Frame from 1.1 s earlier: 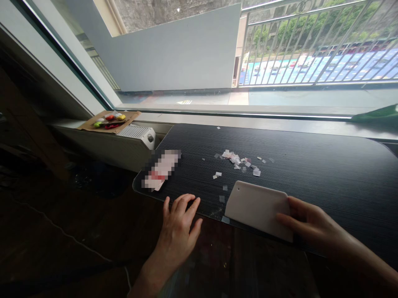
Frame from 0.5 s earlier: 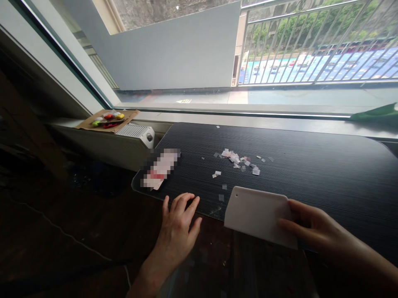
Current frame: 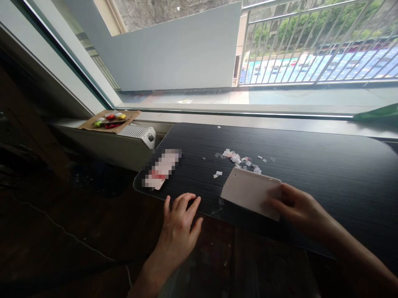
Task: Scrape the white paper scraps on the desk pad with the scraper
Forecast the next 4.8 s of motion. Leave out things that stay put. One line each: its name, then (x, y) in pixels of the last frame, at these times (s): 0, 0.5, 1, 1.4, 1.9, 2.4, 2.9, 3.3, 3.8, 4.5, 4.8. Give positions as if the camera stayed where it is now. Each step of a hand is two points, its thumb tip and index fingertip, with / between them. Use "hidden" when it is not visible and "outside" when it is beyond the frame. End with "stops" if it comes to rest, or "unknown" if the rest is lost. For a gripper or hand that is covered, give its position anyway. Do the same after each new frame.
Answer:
white plastic scraper: (251, 193) (252, 203) (266, 195) (278, 189) (292, 181) (313, 189) (312, 195) (312, 199) (323, 203) (343, 219) (362, 224)
square white paper scrap: (257, 171) (257, 171) (257, 171) (257, 171) (257, 180) (267, 186) (262, 190) (258, 193) (272, 194) (284, 208) (297, 212)
left hand: (194, 214)/(202, 199) (193, 215)/(202, 199) (193, 215)/(201, 199) (201, 192)/(209, 188) (201, 188)/(205, 178) (202, 188)/(207, 182) (205, 186)/(208, 183) (205, 187)/(209, 183) (206, 186)/(209, 184) (223, 193)/(229, 189) (207, 197)/(213, 193)
right hand: (265, 200)/(263, 198) (265, 210)/(268, 210) unknown

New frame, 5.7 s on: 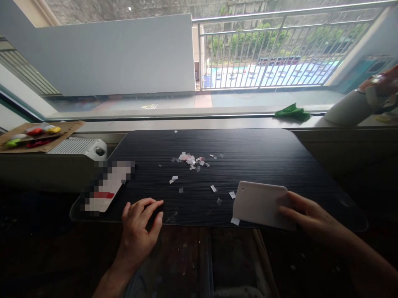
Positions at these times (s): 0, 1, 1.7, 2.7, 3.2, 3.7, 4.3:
white plastic scraper: (262, 204) (254, 200) (243, 193) (240, 179) (242, 181) (254, 183) (271, 185)
narrow white paper scrap: (213, 189) (213, 189) (213, 189) (214, 185) (214, 185) (223, 202) (236, 229)
left hand: (158, 211)/(163, 203) (158, 212)/(163, 203) (159, 214)/(164, 203) (212, 197)/(214, 189) (217, 197)/(215, 190) (213, 200)/(211, 194) (186, 200)/(191, 189)
right hand: (276, 205)/(273, 205) (265, 198)/(264, 200) (255, 197)/(253, 196) (251, 184)/(249, 183) (251, 185)/(251, 185) unknown

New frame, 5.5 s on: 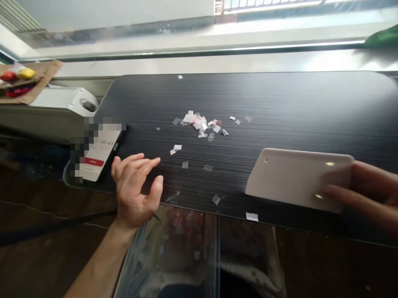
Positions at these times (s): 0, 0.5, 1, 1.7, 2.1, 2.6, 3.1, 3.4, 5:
white plastic scraper: (298, 179) (295, 184) (292, 190) (272, 183) (260, 153) (283, 174) (262, 177) (251, 179) hidden
left hand: (159, 177)/(161, 163) (160, 177)/(162, 164) (162, 176)/(164, 165) (163, 175)/(167, 165) (165, 174)/(169, 164) (166, 174)/(170, 166) (165, 174)/(169, 167) (165, 173)/(169, 167) (165, 170)/(168, 158)

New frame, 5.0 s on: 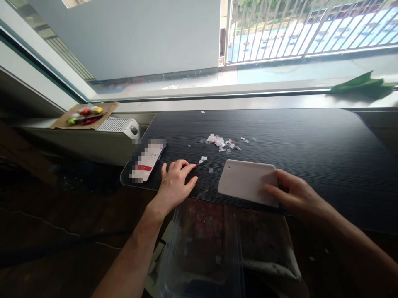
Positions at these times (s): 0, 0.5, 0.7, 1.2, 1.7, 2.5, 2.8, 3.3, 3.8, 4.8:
white plastic scraper: hidden (245, 186) (255, 184) (246, 185) (241, 192) (226, 158) (191, 152) (205, 162) (185, 169) (233, 167)
left hand: (193, 176)/(195, 167) (193, 177)/(196, 167) (193, 177)/(196, 167) (193, 177)/(196, 167) (193, 177)/(195, 167) (191, 188)/(195, 176) (176, 192)/(180, 181) (176, 195)/(180, 183) (159, 199)/(164, 188) (172, 196)/(179, 185)

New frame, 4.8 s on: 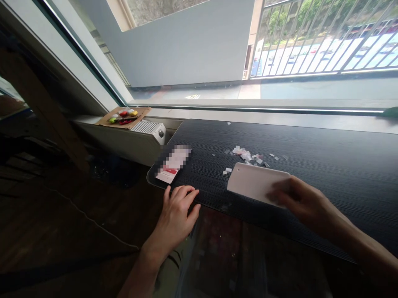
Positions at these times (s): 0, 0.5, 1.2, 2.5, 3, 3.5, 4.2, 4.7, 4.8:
white plastic scraper: (259, 184) (253, 198) (249, 223) (304, 169) (327, 186) (316, 188) (319, 210) (338, 212) (321, 188)
folded white paper scrap: hidden hidden hidden (278, 172) (297, 193) (297, 193) (308, 225) hidden hidden
left hand: (193, 203)/(199, 193) (196, 205)/(202, 194) (195, 206)/(202, 194) (203, 205)/(213, 195) stops
right hand: (272, 194)/(269, 192) (269, 202)/(269, 205) (273, 226)/(269, 230) (322, 175)/(315, 173) (350, 195)/(343, 194) (336, 195)/(331, 193) (343, 217)/(331, 214) (364, 223)/(359, 224) (343, 200)/(339, 199)

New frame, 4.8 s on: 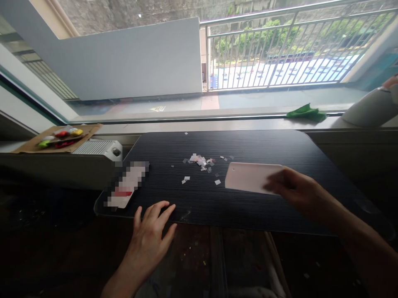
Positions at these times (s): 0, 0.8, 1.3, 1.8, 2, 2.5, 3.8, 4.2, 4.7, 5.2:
white plastic scraper: (254, 178) (251, 187) (256, 200) (266, 207) (267, 198) (248, 159) (223, 191) (234, 200) (220, 212) (216, 197)
square white paper scrap: (218, 182) (229, 204) (234, 221) (237, 228) hidden hidden hidden hidden hidden hidden
right hand: (266, 184)/(266, 184) (264, 191)/(263, 192) (269, 203)/(267, 203) (278, 209)/(274, 207) (282, 201)/(282, 202) (255, 165)/(253, 163) (233, 193)/(233, 195) (244, 201)/(242, 201) (233, 211)/(232, 214) (227, 199)/(227, 201)

